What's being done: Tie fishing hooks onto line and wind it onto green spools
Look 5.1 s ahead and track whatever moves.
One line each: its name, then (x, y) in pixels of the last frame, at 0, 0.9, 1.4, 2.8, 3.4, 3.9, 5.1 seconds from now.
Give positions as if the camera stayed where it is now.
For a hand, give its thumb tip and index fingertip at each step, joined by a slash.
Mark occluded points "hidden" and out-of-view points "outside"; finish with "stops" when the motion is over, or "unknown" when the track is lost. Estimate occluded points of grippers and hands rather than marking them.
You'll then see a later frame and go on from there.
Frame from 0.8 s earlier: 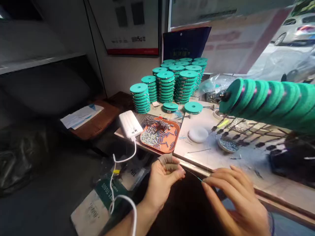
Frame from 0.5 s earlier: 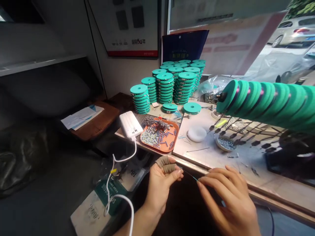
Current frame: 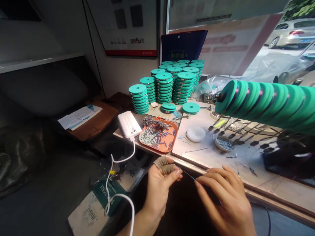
thin metal needle: (189, 175) (193, 170) (199, 162) hidden hidden hidden hidden
fishing line with small metal fitting: (180, 169) (191, 169) hidden hidden hidden hidden (225, 160)
left hand: (182, 170)/(172, 162) (187, 172)/(188, 165) (189, 177)/(198, 167) (175, 172)/(188, 154) (174, 170)/(189, 156) (203, 177)/(212, 168) (231, 161)/(223, 160)
right hand: (199, 185)/(198, 184) (197, 172)/(197, 176) (202, 160)/(202, 166) (231, 164)/(229, 172) (234, 167)/(235, 173) (242, 167)/(241, 171) (231, 162)/(228, 167)

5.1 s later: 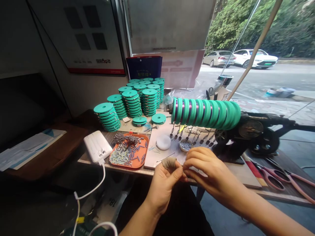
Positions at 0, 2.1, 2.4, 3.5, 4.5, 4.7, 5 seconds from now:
fishing line with small metal fitting: (183, 167) (186, 161) (184, 174) (177, 182) stops
left hand: (185, 167)/(182, 167) (190, 166)/(190, 170) (187, 176)/(189, 182) (183, 184)/(188, 196) (182, 186)/(186, 199) (181, 185)/(184, 199) (181, 185)/(185, 194)
right hand: (186, 167)/(185, 173) (295, 136)/(297, 143) (202, 185)/(198, 184) (176, 181)/(179, 189) (177, 183)/(179, 191) (177, 182)/(178, 190) (178, 181)/(177, 188)

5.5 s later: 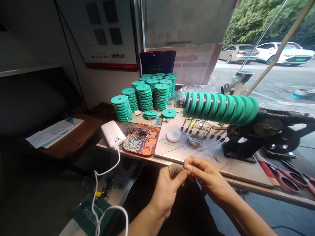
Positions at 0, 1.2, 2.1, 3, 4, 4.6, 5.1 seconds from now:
fishing line with small metal fitting: (185, 167) (188, 169) (203, 174) (194, 165) (206, 166) (205, 167) (209, 172)
left hand: (190, 169)/(194, 177) (191, 173)/(193, 174) (206, 178)/(206, 178) (198, 165)/(196, 168) (208, 169)/(206, 172) (207, 169)/(206, 171) (211, 175)/(209, 177)
right hand: (185, 165)/(186, 171) (219, 170)/(217, 169) (232, 194)/(229, 194) (205, 173)/(197, 158) unknown

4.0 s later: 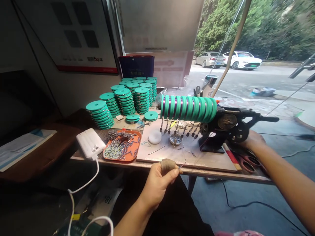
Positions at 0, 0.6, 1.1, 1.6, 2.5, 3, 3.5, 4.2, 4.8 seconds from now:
fishing line with small metal fitting: (180, 167) (180, 167) (184, 171) (187, 178) (190, 178) (178, 166) (185, 171) (195, 177) (180, 169)
thin pink thread: hidden hidden (202, 150) (202, 152) (203, 160) hidden hidden hidden hidden
left hand: (181, 169)/(181, 172) (181, 169)/(181, 172) (185, 174)/(184, 177) (188, 180)/(194, 182) (192, 182)/(190, 184) (181, 168)/(182, 172) (183, 173)/(188, 174) (199, 181)/(196, 183) (185, 174)/(184, 176)

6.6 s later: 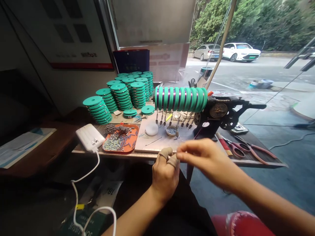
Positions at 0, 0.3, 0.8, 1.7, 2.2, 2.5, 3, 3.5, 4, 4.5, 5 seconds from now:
left hand: (177, 161)/(181, 157) (174, 161)/(180, 159) (180, 160)/(178, 163) (176, 159)/(176, 162) (172, 162)/(176, 157) (173, 160)/(176, 163) (182, 161)/(181, 162) (171, 163)/(176, 159) (174, 159)/(172, 161) (168, 161)/(175, 157) (174, 160)/(172, 163)
right hand: (178, 158)/(178, 163) (160, 142)/(162, 147) (182, 175)/(176, 176) (181, 169)/(174, 170) (172, 166)/(175, 173) (163, 145)/(164, 147) (180, 165)/(180, 170) (169, 162)/(171, 169) (177, 160)/(172, 162) (162, 152)/(164, 155) (178, 171)/(172, 171)

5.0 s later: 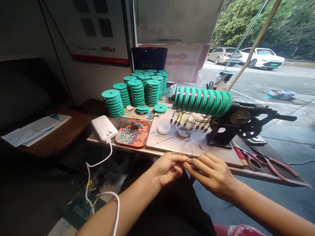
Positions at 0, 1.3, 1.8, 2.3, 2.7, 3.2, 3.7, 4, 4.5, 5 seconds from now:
fishing line with small metal fitting: (190, 158) (192, 160) (183, 152) (188, 157) (195, 160) (197, 163) (192, 160) stops
thin pink thread: (204, 151) (206, 149) (207, 149) (208, 149) (208, 149) (211, 150) (208, 146) stops
left hand: (189, 159)/(186, 162) (191, 163)/(191, 161) (184, 162)/(190, 156) (189, 160)/(188, 159) (194, 163)/(193, 160) (198, 166)/(196, 163) (192, 161)/(193, 164) (193, 161)/(192, 164) (192, 162)/(196, 164) (189, 162)/(195, 164)
right hand: (195, 170)/(186, 169) (191, 168)/(187, 168) (184, 154)/(187, 160) (198, 154)/(193, 158) (197, 171)/(192, 173) (195, 166)/(193, 170) (210, 175)/(206, 177) (201, 168)/(194, 168) (198, 165)/(192, 171) (194, 159)/(188, 161)

